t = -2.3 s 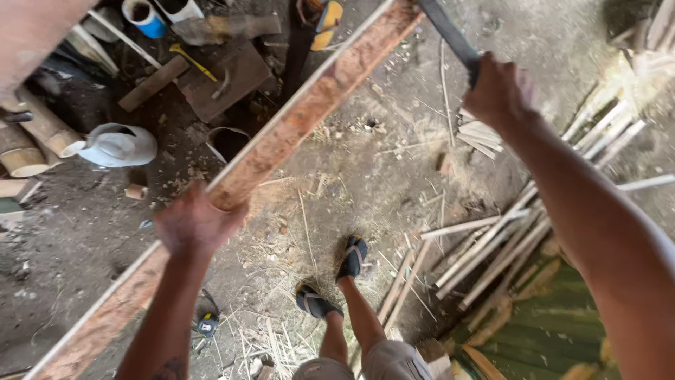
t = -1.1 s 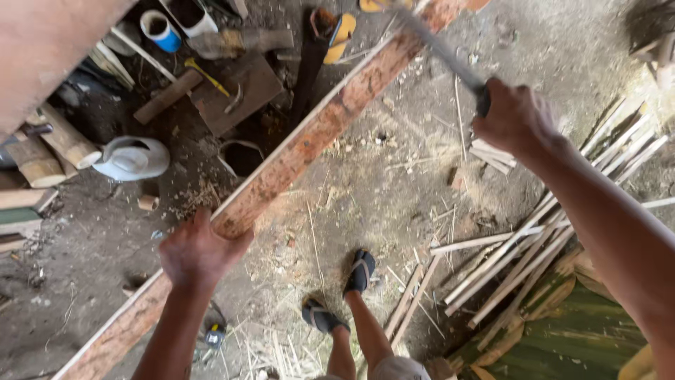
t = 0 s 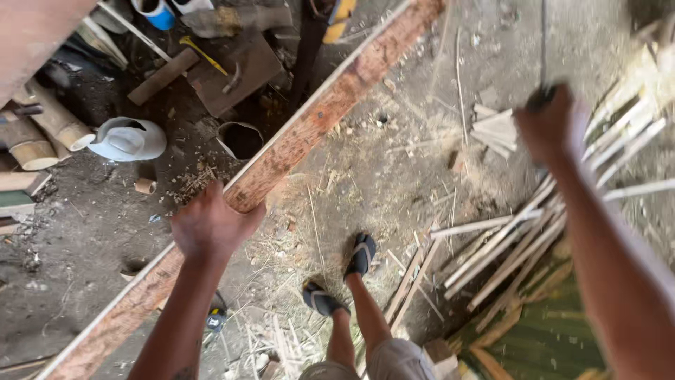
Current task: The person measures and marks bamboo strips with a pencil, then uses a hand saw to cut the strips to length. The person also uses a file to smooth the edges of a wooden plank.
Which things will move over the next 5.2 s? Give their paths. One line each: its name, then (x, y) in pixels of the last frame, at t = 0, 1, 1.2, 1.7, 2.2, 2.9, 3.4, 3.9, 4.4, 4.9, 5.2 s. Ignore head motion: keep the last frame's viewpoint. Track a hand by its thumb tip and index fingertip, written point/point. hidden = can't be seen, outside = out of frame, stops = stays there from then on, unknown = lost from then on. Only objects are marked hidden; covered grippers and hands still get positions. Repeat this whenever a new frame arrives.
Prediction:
machete with black handle: (544, 58) (242, 172) (195, 212) (201, 205) (130, 274) (48, 341) (155, 239) (233, 106) outside (384, 1) (265, 116)
wooden frame panel with plywood backing: (258, 182) (209, 180) (213, 185) (209, 188) (196, 204) (151, 227) (191, 188) (171, 205) (220, 163) (213, 160) (223, 163)
left hand: (258, 207)/(221, 211) (93, 311)/(37, 298) (101, 315)/(46, 304) (31, 375)/outside (41, 379)/outside (4, 368)/outside (13, 378)/outside (297, 138)/(296, 126) (209, 129)/(175, 143) (242, 176)/(193, 175) (245, 172)/(196, 158)
right hand: (528, 114)/(539, 101) (238, 247)/(240, 238) (227, 259)/(231, 254) (231, 260)/(241, 256) (161, 330)/(165, 326) outside (173, 297)/(190, 280) (295, 187)/(301, 179) (470, 31)/(477, 17) (452, 51)/(448, 22) (340, 117)/(345, 112)

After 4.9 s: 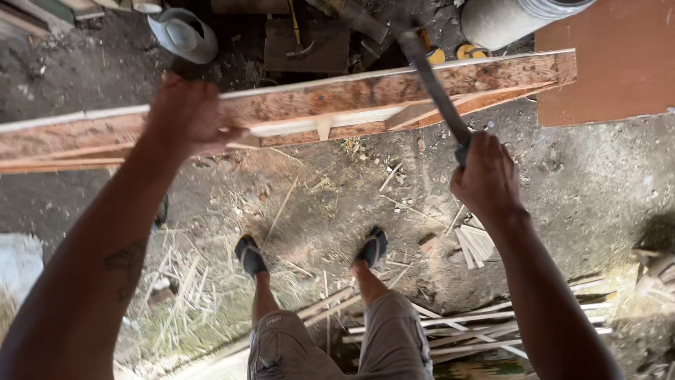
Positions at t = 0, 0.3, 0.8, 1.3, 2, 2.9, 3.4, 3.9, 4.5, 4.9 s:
machete with black handle: (439, 97) (289, 113) (335, 123) (355, 137) (356, 124) (460, 174) (387, 115) (338, 130) (436, 145) (405, 126)
wooden frame panel with plywood backing: (227, 116) (231, 125) (189, 127) (199, 136) (206, 136) (220, 141) (226, 141) (228, 142) (231, 147) (280, 141)
left hand: (240, 144)/(203, 116) (243, 143)/(214, 107) (240, 142)/(213, 119) (240, 150)/(211, 127) (241, 152)/(209, 130) (239, 158)/(204, 139) (242, 158)/(202, 143) (241, 159)/(203, 143) (250, 160)/(214, 129) (291, 162)/(263, 137)
right hand: (462, 171)/(473, 148) (343, 157)/(350, 155) (324, 169)/(336, 165) (348, 173)/(360, 160) (360, 181)/(365, 167) (445, 195)/(462, 187) (387, 188)/(392, 180) (382, 185)/(387, 176) (421, 193)/(429, 183) (405, 185)/(412, 178)

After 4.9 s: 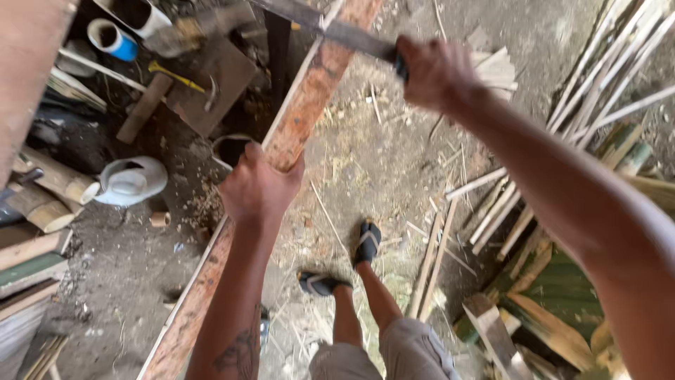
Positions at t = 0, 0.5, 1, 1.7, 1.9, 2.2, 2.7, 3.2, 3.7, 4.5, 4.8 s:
machete with black handle: (346, 36) (341, 55) (376, 11) (422, 4) (337, 41) (359, 19) outside outside (363, 49) outside outside
wooden frame panel with plywood backing: (272, 164) (268, 162) (273, 167) (277, 170) (276, 162) (277, 162) (278, 162) (274, 156) (240, 167) (250, 132) (264, 137)
left hand: (298, 169)/(258, 176) (292, 160)/(254, 172) (300, 157)/(259, 164) (304, 167)/(265, 175) (299, 164)/(262, 173) (300, 166)/(262, 178) (296, 169)/(257, 181) (296, 162)/(255, 174) (278, 142)/(236, 154) (270, 144)/(227, 152) (283, 153)/(242, 164)
right hand: (400, 80)/(398, 69) (412, 71)/(411, 63) (426, 62)/(424, 43) (424, 56)/(407, 29) (431, 69)/(415, 50) (444, 44)/(435, 28) (453, 14)/outside outside (386, 127)/(392, 126) outside outside

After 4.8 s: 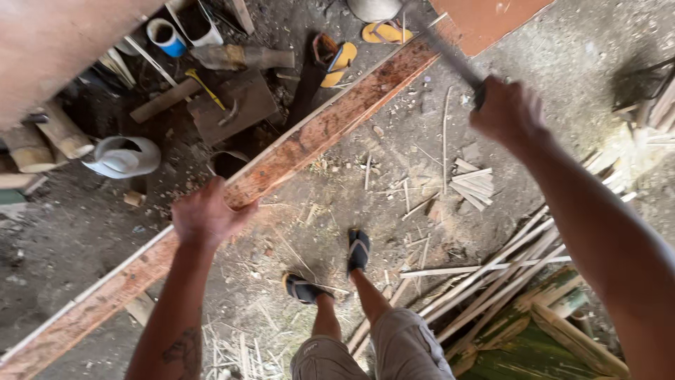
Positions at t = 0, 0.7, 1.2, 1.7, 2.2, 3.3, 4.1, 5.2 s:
machete with black handle: (451, 57) (505, 60) (322, 164) (305, 167) (296, 151) (241, 193) (264, 168) (276, 154)
wooden frame panel with plywood backing: (248, 186) (246, 184) (205, 215) (203, 215) (225, 193) (221, 197) (199, 213) (218, 205)
left hand: (258, 204)/(220, 201) (259, 200)/(222, 194) (227, 219)/(172, 189) (226, 195)/(190, 171) (371, 72)/(361, 49) (336, 97)/(323, 71) (336, 108)/(320, 73) (330, 117)/(317, 85)
right hand: (473, 111)/(481, 104) (504, 118)/(523, 103) (338, 228)/(343, 223) (320, 215)/(319, 207) (313, 193)/(320, 189) (256, 226)/(262, 217) (267, 210)/(277, 209) (265, 212)/(272, 208)

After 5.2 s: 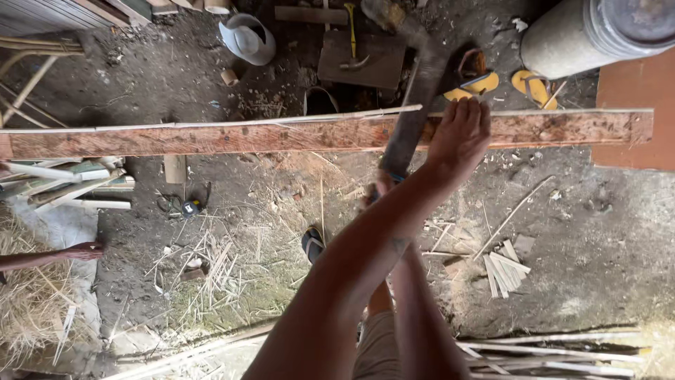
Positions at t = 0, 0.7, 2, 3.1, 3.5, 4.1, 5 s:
machete with black handle: (407, 132) (362, 131) (186, 135) (298, 135) (224, 140) (211, 145) (169, 138)
wooden frame panel with plywood backing: (316, 135) (311, 129) (304, 137) (287, 132) (287, 127) (278, 134) (268, 136)
left hand: (466, 131)/(479, 97) (472, 119)/(485, 88) (388, 131)/(397, 100) (385, 127)/(392, 99) (381, 127)/(393, 93) (354, 138)/(363, 100) (349, 148)/(358, 96)
right hand: (362, 171)/(366, 172) (338, 170)/(344, 172) (199, 174)/(209, 166) (256, 171)/(267, 174) (241, 185)/(250, 184) (205, 185)/(217, 183) (172, 187)/(187, 179)

